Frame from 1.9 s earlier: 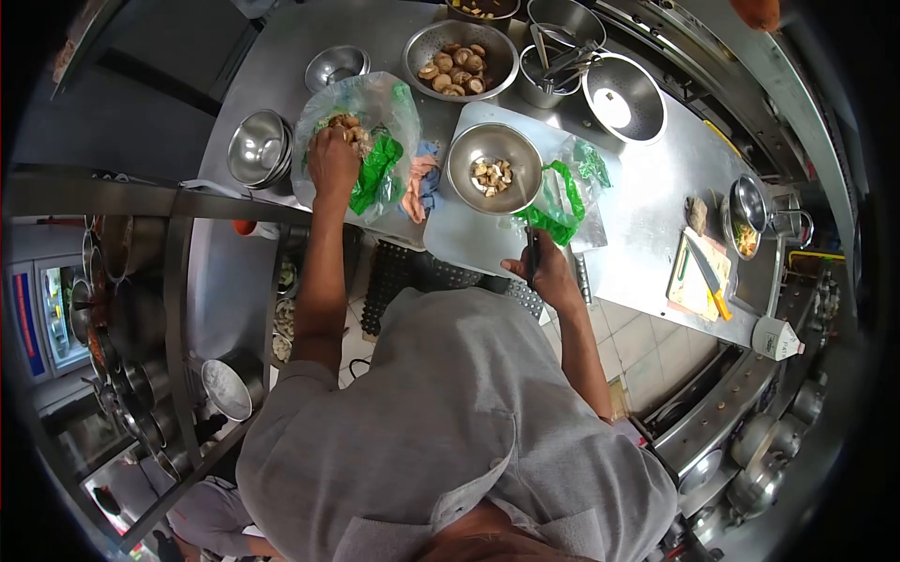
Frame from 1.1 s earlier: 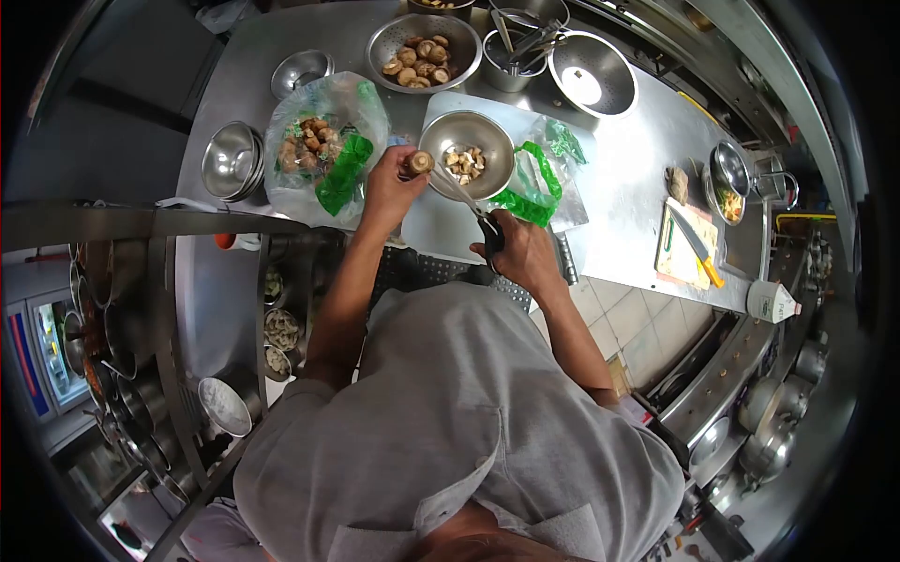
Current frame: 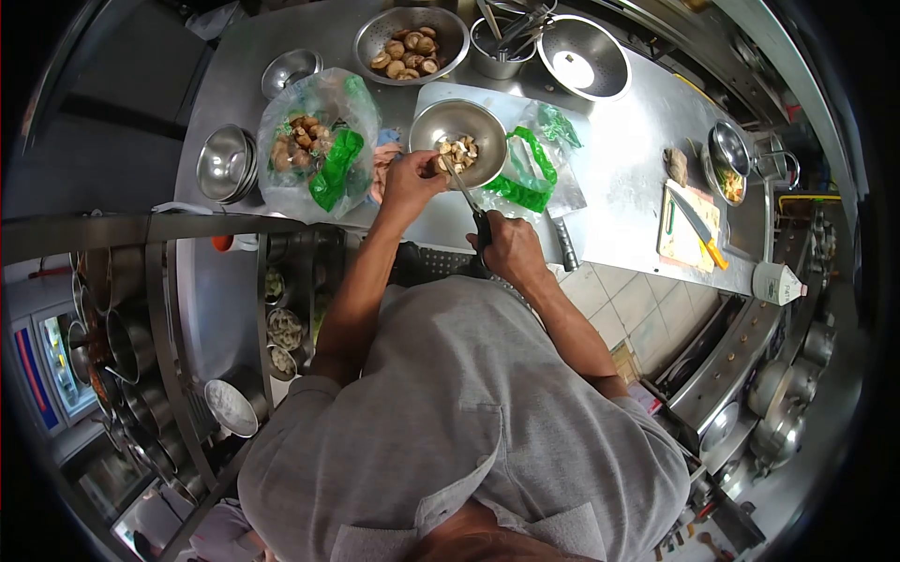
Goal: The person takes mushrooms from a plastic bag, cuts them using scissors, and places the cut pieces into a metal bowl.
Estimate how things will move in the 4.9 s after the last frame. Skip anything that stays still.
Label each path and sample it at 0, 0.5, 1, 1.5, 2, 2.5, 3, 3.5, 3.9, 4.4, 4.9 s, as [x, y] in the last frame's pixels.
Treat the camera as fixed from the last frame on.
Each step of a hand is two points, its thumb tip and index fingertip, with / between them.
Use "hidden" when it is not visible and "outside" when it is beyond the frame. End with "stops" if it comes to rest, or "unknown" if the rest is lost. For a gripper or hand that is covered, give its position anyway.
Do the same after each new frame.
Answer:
black-handled scissors: [475, 211] [492, 204] [501, 210] [474, 209] [479, 205] [480, 210] [494, 211] [506, 213] [487, 211] [475, 217] [483, 210]
brown mushroom: [440, 164] [396, 79] hidden hidden hidden hidden hidden hidden hidden hidden hidden
brown mushroom: hidden hidden hidden [296, 127] [422, 154] [440, 167] [427, 143] hidden hidden hidden hidden
brown mushroom: hidden hidden hidden hidden hidden hidden hidden hidden [322, 132] [341, 127] [431, 155]
left hand: [444, 176]/[440, 157] [409, 86]/[393, 69] [305, 127]/[303, 121] [298, 133]/[292, 126] [414, 151]/[414, 143] [441, 164]/[439, 157] [425, 140]/[421, 136] [323, 124]/[319, 120] [322, 139]/[318, 129] [333, 131]/[331, 124] [425, 153]/[423, 145]
right hand: [473, 238]/[492, 229] [470, 229]/[489, 200] [480, 238]/[496, 215] [463, 243]/[482, 213] [476, 235]/[494, 207] [481, 240]/[495, 221] [473, 233]/[492, 220] [485, 232]/[505, 217] [471, 237]/[491, 217] [463, 244]/[482, 222] [479, 241]/[497, 218]

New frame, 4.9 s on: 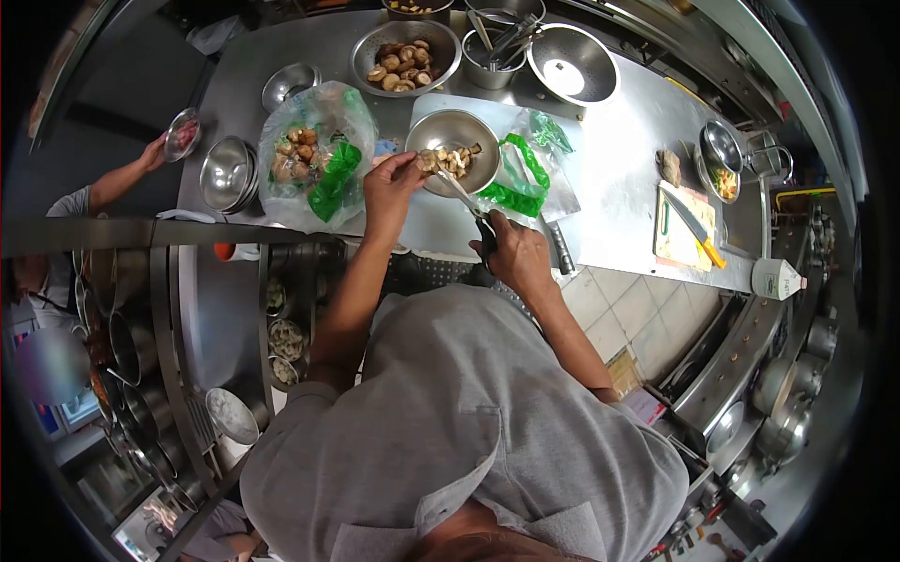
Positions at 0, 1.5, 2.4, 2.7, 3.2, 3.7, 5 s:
brown mushroom: [426, 163] [446, 172] [446, 175] [439, 177] [440, 173] [440, 176] hidden
left hand: [419, 160]/[418, 154] [443, 173]/[446, 157] [435, 170]/[448, 163] [428, 165]/[443, 163] [428, 160]/[441, 155] [429, 159]/[445, 158] [321, 144]/[309, 130]
right hand: [474, 244]/[491, 222] [480, 256]/[500, 238] [479, 251]/[496, 235] [476, 247]/[493, 236] [472, 246]/[497, 233] [470, 242]/[492, 232] [470, 248]/[488, 232]

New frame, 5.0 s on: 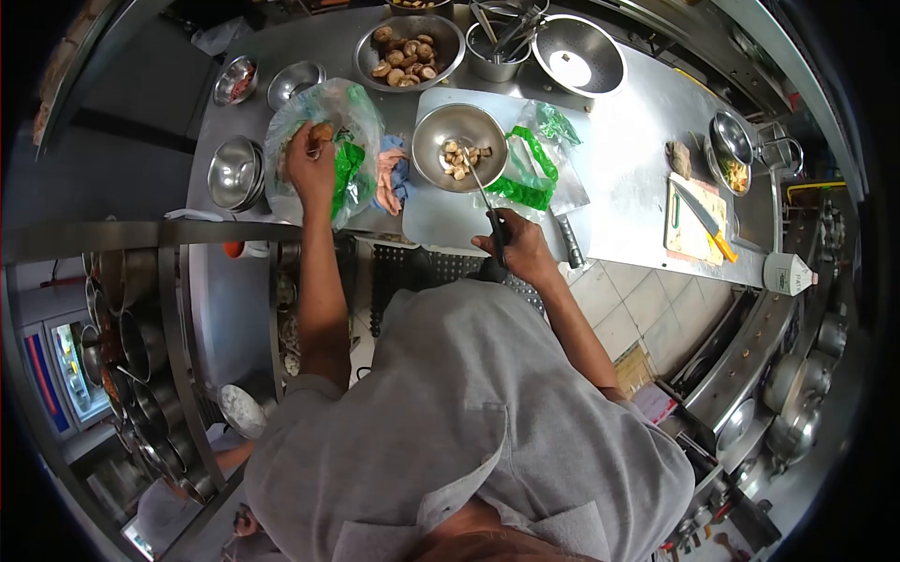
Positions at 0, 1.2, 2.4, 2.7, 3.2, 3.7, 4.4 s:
brown mushroom: [321, 133] [452, 166] [387, 77] hidden hidden hidden hidden
brown mushroom: hidden hidden hidden hidden [404, 153] [441, 158] [445, 161]
left hand: [327, 140]/[313, 128] [436, 172]/[445, 156] [378, 66]/[378, 65] [326, 135]/[317, 132] [399, 151]/[398, 144] [436, 162]/[433, 154] [443, 164]/[441, 159]

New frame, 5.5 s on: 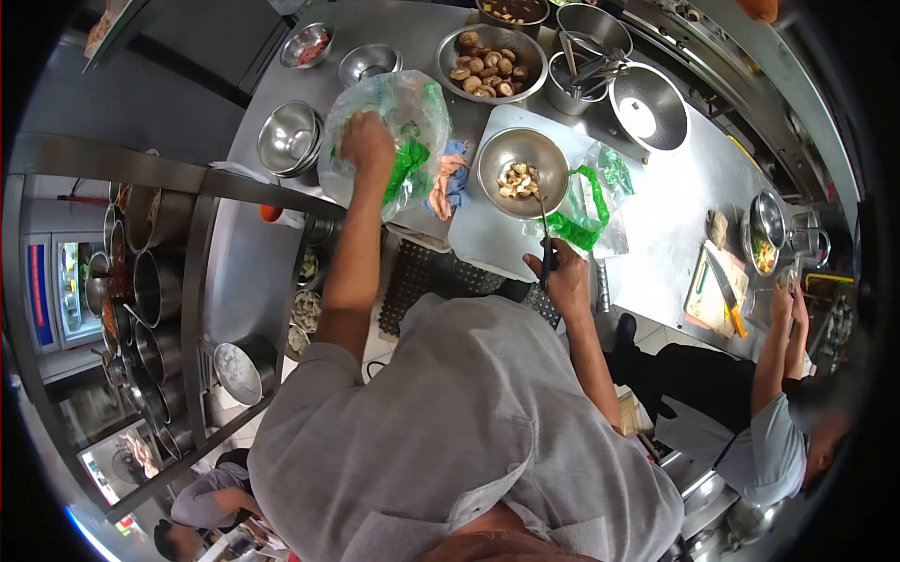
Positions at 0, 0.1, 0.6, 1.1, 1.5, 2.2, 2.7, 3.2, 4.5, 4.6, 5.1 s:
black-handled scissors: [546, 237] [541, 237] [532, 243] [535, 245] [525, 244] [523, 245] [514, 242] [519, 245] [518, 232] stops
left hand: [383, 126]/[373, 118] [375, 124]/[365, 111] [366, 112]/[363, 103] [369, 123]/[355, 110] [374, 116]/[367, 105] [380, 135]/[374, 120] [400, 119]/[385, 112] [394, 121]/[381, 105] [479, 180]/[480, 166] [480, 181]/[481, 167] [489, 180]/[489, 170]
right hand: [525, 257]/[547, 246] [522, 258]/[542, 246] [515, 267]/[536, 252] [516, 269]/[536, 254] [508, 271]/[528, 251] [505, 271]/[524, 253] [499, 266]/[517, 261] [502, 269]/[523, 255] [510, 260]/[530, 245] [510, 259]/[530, 245] [502, 263]/[523, 256]

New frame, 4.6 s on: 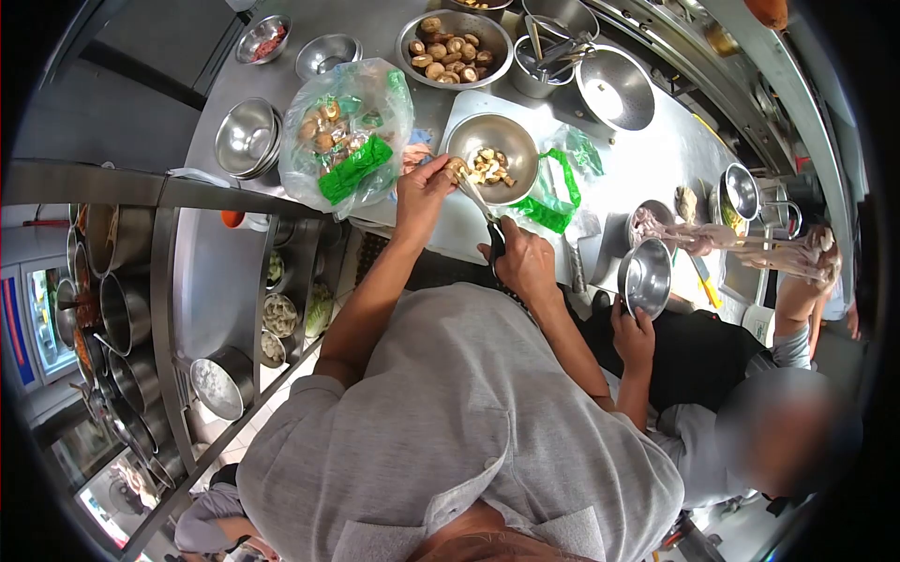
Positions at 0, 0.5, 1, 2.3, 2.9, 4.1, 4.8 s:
black-handled scissors: [491, 221] [489, 225] [510, 216] [498, 232] [495, 224] [496, 229] [503, 220]
brown mushroom: [454, 169] [463, 168] [415, 61] hidden hidden hidden hidden
brown mushroom: hidden hidden hidden hidden [443, 164] [460, 170] [470, 174]
left hand: [449, 170]/[448, 155] [457, 168]/[456, 158] [418, 63]/[410, 59] [340, 116]/[339, 103] [444, 173]/[440, 149] [463, 181]/[455, 153] [466, 174]/[470, 151]

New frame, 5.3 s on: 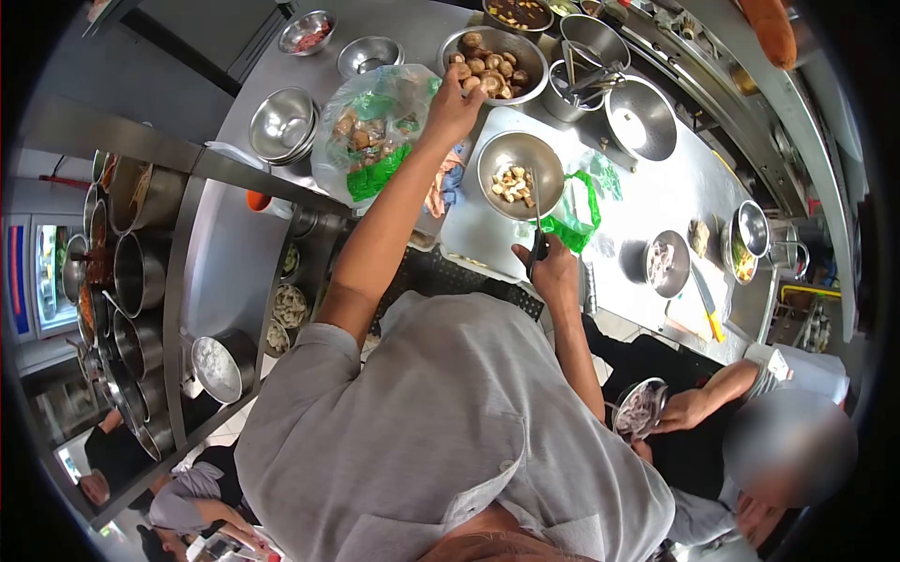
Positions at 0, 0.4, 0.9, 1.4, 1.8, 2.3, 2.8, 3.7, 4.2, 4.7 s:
black-handled scissors: [539, 230] [543, 229] [517, 232] [521, 235] [518, 235] [517, 232] [521, 238] [521, 226] [522, 234] [510, 234]
brown mushroom: hidden hidden [435, 145] [485, 169] [488, 170] [493, 181] [497, 161] hidden hidden hidden
left hand: [481, 87]/[468, 69] [372, 141]/[362, 135] [434, 151]/[432, 135] [476, 169]/[480, 156] [481, 174]/[481, 158] [485, 178]/[489, 169] [493, 159]/[493, 152] [345, 129]/[341, 125] [339, 134]/[339, 126] [441, 158]/[445, 151]
right hand: [513, 248]/[542, 247] [521, 247]/[548, 241] [501, 259]/[523, 238] [511, 259]/[533, 247] [509, 261]/[529, 250] [512, 256]/[530, 245] [500, 257]/[519, 251] [499, 246]/[515, 237] [500, 253]/[515, 241] [495, 257]/[513, 244]

